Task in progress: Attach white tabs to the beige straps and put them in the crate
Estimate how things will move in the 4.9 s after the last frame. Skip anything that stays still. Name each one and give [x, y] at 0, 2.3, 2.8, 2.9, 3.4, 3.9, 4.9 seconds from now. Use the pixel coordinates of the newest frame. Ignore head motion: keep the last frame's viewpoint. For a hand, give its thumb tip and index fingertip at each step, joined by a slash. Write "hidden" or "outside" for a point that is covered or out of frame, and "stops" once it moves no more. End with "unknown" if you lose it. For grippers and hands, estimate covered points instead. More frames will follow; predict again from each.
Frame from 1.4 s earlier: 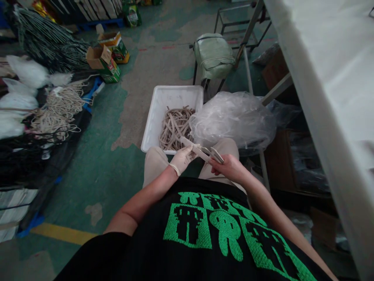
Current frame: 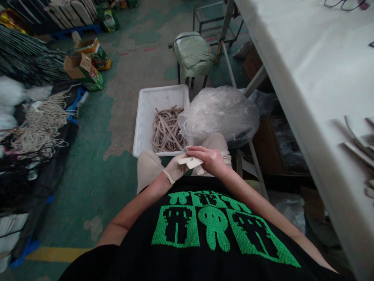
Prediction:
bunch of beige straps: [195, 163] [244, 137] [208, 163] [205, 161] [212, 161] [214, 158] [229, 141]
beige strap: [184, 161] [210, 151] [169, 145] [165, 145] hidden hidden hidden
translucent white plastic sleeve: [182, 161] [204, 157] [161, 137] [160, 136] hidden hidden hidden
left hand: [189, 154]/[191, 152] [197, 169]/[195, 173] [158, 117]/[159, 124] [156, 113]/[152, 117] [203, 126]/[199, 122] [207, 125]/[205, 127] [211, 151]/[211, 150]
right hand: [195, 159]/[186, 154] [217, 141]/[214, 143] [204, 161]/[198, 157] [203, 161]/[195, 154] [212, 160]/[208, 156] [214, 158]/[211, 154] [219, 144]/[217, 145]

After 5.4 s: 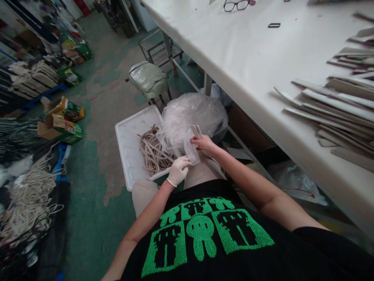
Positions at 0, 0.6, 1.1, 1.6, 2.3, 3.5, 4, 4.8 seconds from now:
bunch of beige straps: [197, 133] [197, 106] [198, 97] [186, 131] [173, 152] [174, 160] [180, 165] [175, 167]
translucent white plastic sleeve: [191, 151] [183, 126] [186, 118] [176, 140] [166, 167] [162, 169] [157, 167] [153, 166]
left hand: [185, 167]/[195, 167] [180, 136]/[179, 131] [180, 125]/[182, 126] unknown
right hand: [190, 141]/[191, 141] [187, 116]/[190, 115] [186, 105]/[191, 105] [179, 137]/[185, 144] [166, 164]/[173, 165] [167, 169]/[175, 171] [171, 173]/[176, 180] [170, 176]/[176, 179]

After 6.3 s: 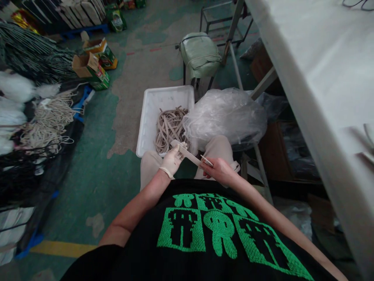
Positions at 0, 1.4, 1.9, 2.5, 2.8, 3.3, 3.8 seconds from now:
bunch of beige straps: [207, 162] [217, 177] [230, 143] [209, 151] [255, 155] [216, 174] [249, 145]
beige strap: [192, 158] [202, 169] [188, 183] [199, 154] [219, 159] [185, 149] hidden
translucent white plastic sleeve: [177, 145] [191, 164] [179, 154] [198, 161] [213, 164] hidden hidden
left hand: [183, 146]/[187, 145] [184, 149]/[194, 153] [183, 142]/[187, 139] [205, 156]/[205, 150] [205, 175]/[205, 176] unknown
right hand: [198, 162]/[202, 170] [202, 171]/[199, 171] [214, 147]/[206, 147] [201, 149]/[203, 155] [231, 150]/[224, 150] [212, 170]/[205, 166] [243, 142]/[242, 144]

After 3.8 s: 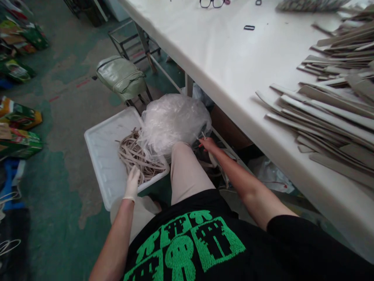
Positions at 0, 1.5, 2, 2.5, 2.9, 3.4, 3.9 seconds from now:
bunch of beige straps: [203, 139] [184, 163] [155, 148] [147, 154] [150, 167] [164, 190] [167, 189]
translucent white plastic sleeve: hidden [169, 161] [154, 175] [154, 185] [144, 193] [149, 191] [146, 200]
left hand: [138, 169]/[136, 165] [172, 177]/[175, 174] [161, 197]/[165, 189] [169, 207]/[172, 205] [135, 199]/[137, 197] [151, 196]/[151, 190] [136, 187]/[135, 187]
right hand: [198, 139]/[198, 140] [173, 170]/[174, 177] [147, 157]/[149, 159] [139, 165]/[141, 168] [141, 184]/[146, 182] [151, 212]/[151, 204] [162, 193]/[162, 194]

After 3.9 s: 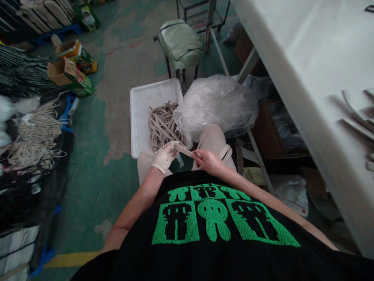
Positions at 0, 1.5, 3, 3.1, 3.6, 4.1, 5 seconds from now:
bunch of beige straps: [198, 155] [209, 155] [203, 157] [203, 156] [203, 154] [203, 155] [199, 152]
beige strap: [185, 151] [192, 148] [188, 149] [188, 149] [190, 147] [190, 149] [187, 147]
translucent white plastic sleeve: [178, 156] [185, 155] [172, 143] stops
left hand: [174, 143]/[173, 143] [175, 141]/[176, 144] [174, 143]/[177, 139] [174, 143]/[176, 139] [175, 144]/[176, 140] [174, 143]/[175, 141] [182, 144]/[183, 143]
right hand: [193, 156]/[192, 158] [200, 154]/[203, 162] [198, 156]/[202, 160] [198, 155]/[201, 159] [198, 153]/[201, 158] [198, 154]/[200, 159] [194, 153]/[196, 159]

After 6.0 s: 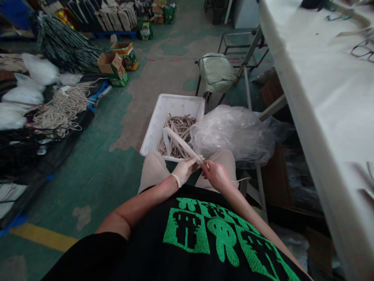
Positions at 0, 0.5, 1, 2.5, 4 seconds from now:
bunch of beige straps: [207, 167] [212, 171] [215, 174] [234, 181] [234, 203]
beige strap: [186, 147] [196, 160] [198, 163] [189, 181] [196, 172]
translucent white plastic sleeve: [169, 136] [184, 149] [184, 151] [187, 146] [201, 152]
left hand: [194, 155]/[197, 155] [191, 155]/[194, 154] [192, 155]/[195, 154] [189, 143]/[192, 140] [195, 160]/[192, 164]
right hand: [203, 165]/[204, 173] [204, 169]/[205, 177] [206, 171]/[208, 179] [221, 177]/[213, 180] [223, 193]/[217, 189]

